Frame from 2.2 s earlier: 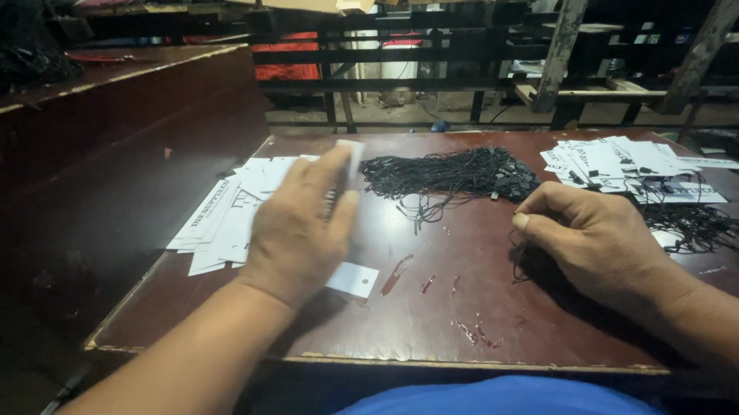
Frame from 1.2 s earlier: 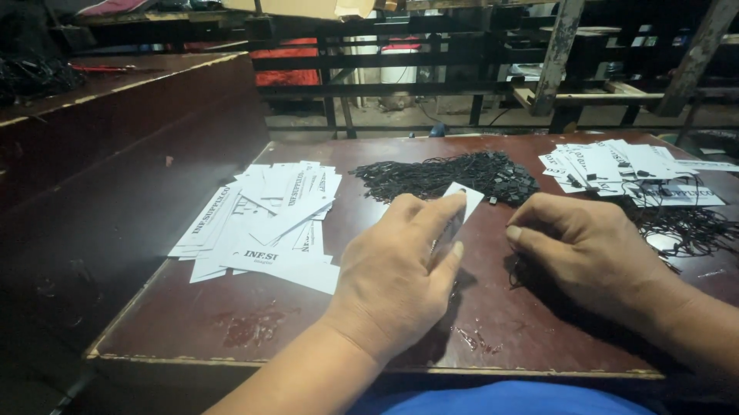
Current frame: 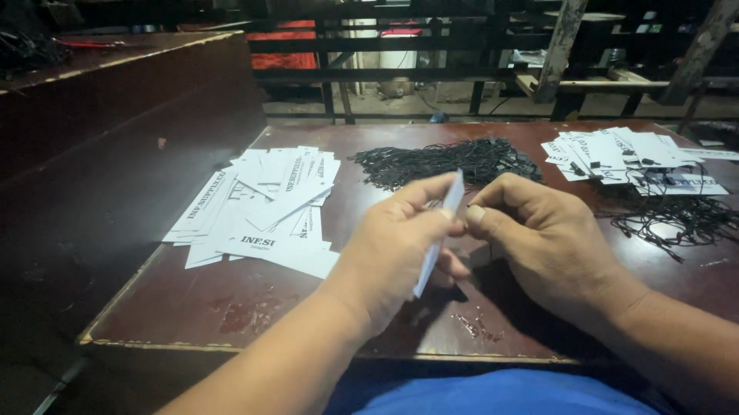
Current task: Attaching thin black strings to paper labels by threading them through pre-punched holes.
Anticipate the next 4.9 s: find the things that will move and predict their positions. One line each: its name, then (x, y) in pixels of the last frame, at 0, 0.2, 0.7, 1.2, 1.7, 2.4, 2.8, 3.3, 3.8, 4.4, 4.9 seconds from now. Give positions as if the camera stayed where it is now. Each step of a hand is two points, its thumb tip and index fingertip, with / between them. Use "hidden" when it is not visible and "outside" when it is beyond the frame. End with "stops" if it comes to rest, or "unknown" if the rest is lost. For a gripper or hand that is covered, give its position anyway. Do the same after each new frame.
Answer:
white paper label: (439, 236) (464, 217) (454, 241) (468, 218) (470, 239) (480, 299) (527, 263) (469, 207) (460, 212) (442, 246) (446, 207)
thin black string: (490, 248) hidden hidden hidden hidden hidden hidden hidden hidden (508, 260) (503, 252)
left hand: (453, 214)/(466, 178) (462, 234)/(490, 199) (471, 235)/(493, 203) (467, 241)/(489, 205) (464, 261)/(498, 232) (470, 315)/(492, 290) (519, 281)/(548, 266) (462, 227)/(496, 210) (459, 229)/(496, 207) (459, 226)/(483, 224) (452, 238)/(444, 170)
right hand: (468, 214)/(469, 226) (479, 210)/(472, 226) (478, 215)/(474, 232) (479, 221)/(477, 237) (481, 240)/(482, 259) (492, 301)/(495, 303) (537, 268)/(531, 281) (475, 219)/(477, 233) (470, 222)/(472, 236) (478, 222)/(477, 231) (498, 193)/(502, 213)

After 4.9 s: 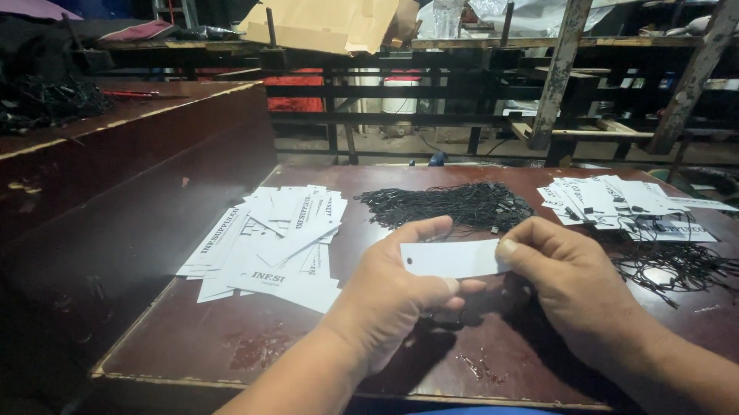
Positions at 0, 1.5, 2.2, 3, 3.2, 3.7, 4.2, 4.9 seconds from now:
white paper label: (454, 258) (462, 279) (468, 286) (473, 292) stops
left hand: (461, 288)/(452, 226) (464, 264)/(480, 239) (471, 281)/(495, 253) (475, 283)/(490, 258) (474, 284)/(496, 259) (477, 286)/(489, 260) (478, 286)/(491, 262) (476, 285)/(494, 264)
right hand: (499, 247)/(503, 265) (466, 301)/(478, 314) (471, 279)/(479, 296) (485, 268)/(490, 286) (474, 282)/(482, 301) (487, 266)/(490, 286) (486, 269)/(489, 288) (489, 278)/(485, 297)

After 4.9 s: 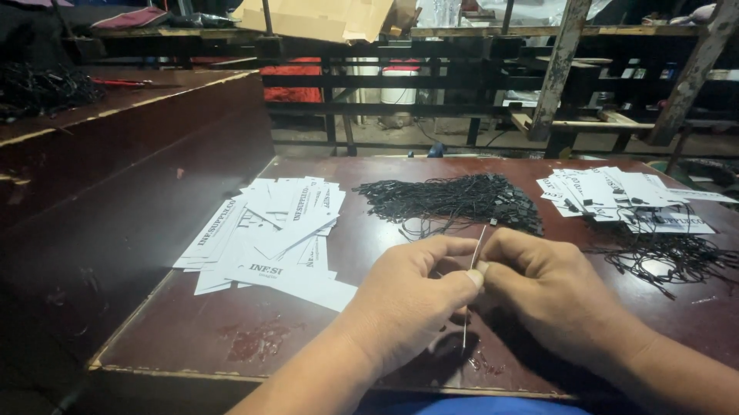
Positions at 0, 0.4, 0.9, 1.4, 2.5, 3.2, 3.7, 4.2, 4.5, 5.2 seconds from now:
white paper label: (470, 285) (469, 284) (470, 286) (468, 284) (470, 267) (455, 245) (459, 254) (458, 259) stops
left hand: (474, 278)/(492, 257) (470, 279)/(492, 256) (472, 278)/(497, 256) (471, 278)/(489, 254) (473, 265)/(498, 242) (463, 236)/(477, 223) (461, 248)/(477, 226) (459, 251)/(476, 225) (461, 252)/(479, 232) (458, 253)/(479, 234)
right hand: (487, 270)/(483, 289) (466, 280)/(481, 298) (483, 263)/(484, 279) (463, 293)/(476, 299) (469, 259)/(478, 276) (461, 238)/(462, 247) (470, 231)/(468, 244) (470, 235)/(469, 245) (468, 235)/(469, 249) (470, 237)/(467, 251)

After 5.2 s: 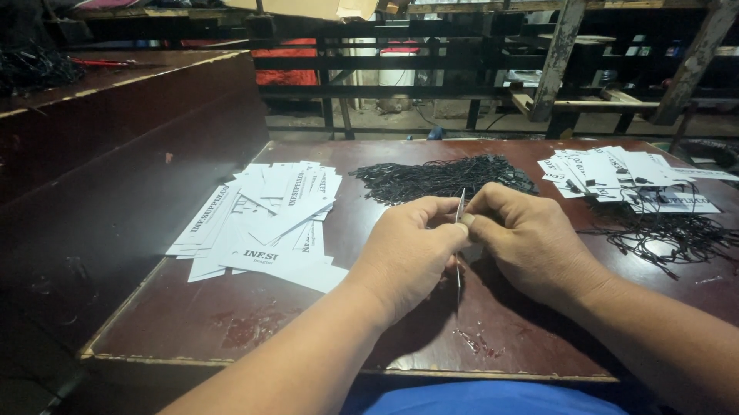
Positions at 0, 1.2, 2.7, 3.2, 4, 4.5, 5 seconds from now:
left hand: (458, 235)/(479, 216) (470, 238)/(468, 213) (471, 239)/(466, 214) (474, 239)/(477, 215) (470, 246)/(472, 216) (474, 253)/(477, 220) (470, 242)/(473, 209)
right hand: (471, 219)/(467, 234) (469, 213)/(465, 221) (469, 215)/(463, 224) (474, 208)/(465, 217) (478, 198)/(470, 211) (485, 202)/(476, 213) (480, 212)/(470, 222)

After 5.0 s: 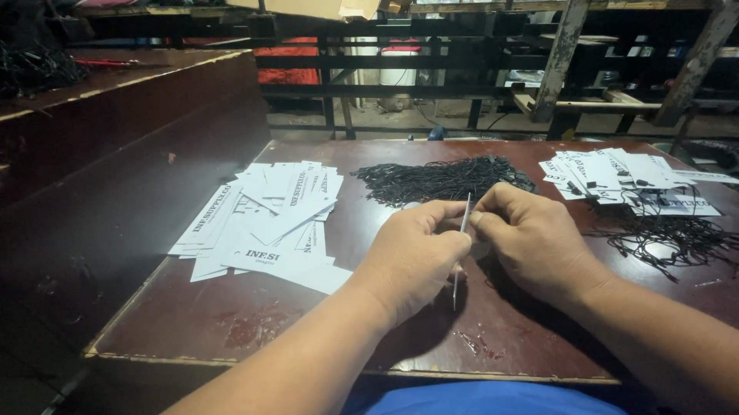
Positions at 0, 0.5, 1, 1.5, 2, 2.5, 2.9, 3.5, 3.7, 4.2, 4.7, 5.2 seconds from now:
white paper label: (461, 248) (460, 249) (461, 248) (463, 250) (465, 261) (462, 283) (445, 276) (448, 278) (447, 277) (436, 274) (453, 257) (494, 189)
left hand: (471, 244)/(474, 210) (468, 247)/(468, 214) (472, 246)/(472, 214) (475, 249)/(475, 216) (462, 224)/(473, 216) (447, 217)/(456, 231) (449, 217)/(460, 233) (438, 214)/(439, 237) (437, 215)/(438, 236) (438, 215)/(436, 237) (436, 216)/(435, 235) (442, 219)/(443, 241)
right hand: (481, 214)/(471, 223) (478, 214)/(469, 224) (475, 212)/(467, 221) (481, 204)/(470, 212) (475, 218)/(462, 225) (465, 228)/(460, 236) (465, 219)/(461, 229) (459, 255)/(459, 238) (449, 256)/(459, 238) (446, 264)/(455, 237) (435, 267)/(453, 240) (466, 219)/(475, 250)

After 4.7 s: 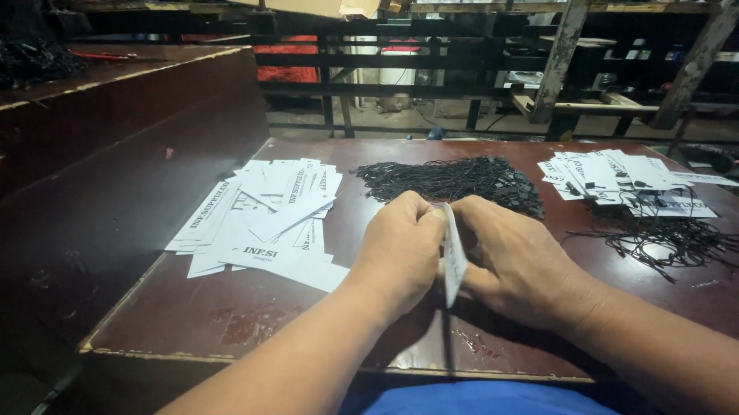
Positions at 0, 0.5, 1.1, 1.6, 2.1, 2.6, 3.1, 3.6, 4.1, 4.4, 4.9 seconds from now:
white paper label: (453, 255) (495, 188) (512, 166) (508, 164) (520, 166) (527, 168) (545, 149) (557, 147) (522, 171) (536, 156) (537, 155)
thin black string: hidden (452, 217) (454, 217) (451, 214) (459, 224) (465, 224) (459, 208) (475, 230) (464, 245) (459, 208) (465, 212)
left hand: (436, 214)/(435, 233) (442, 217)/(443, 239) (437, 212)/(440, 226) (434, 213)/(431, 221) (475, 237)/(470, 229) (471, 242)/(467, 249) (439, 228)/(435, 240) (450, 208)/(442, 217) (459, 233)/(473, 234) (450, 215)/(448, 239) (457, 209)/(437, 198)
right hand: (434, 265)/(453, 239) (467, 217)/(475, 249) (468, 215)/(469, 235) (466, 210)/(465, 228) (469, 215)/(474, 238) (471, 215)/(472, 233) (484, 191)/(489, 221) (492, 186)/(496, 217) (467, 217)/(466, 237) (480, 200)/(478, 215) (481, 203)/(472, 213)

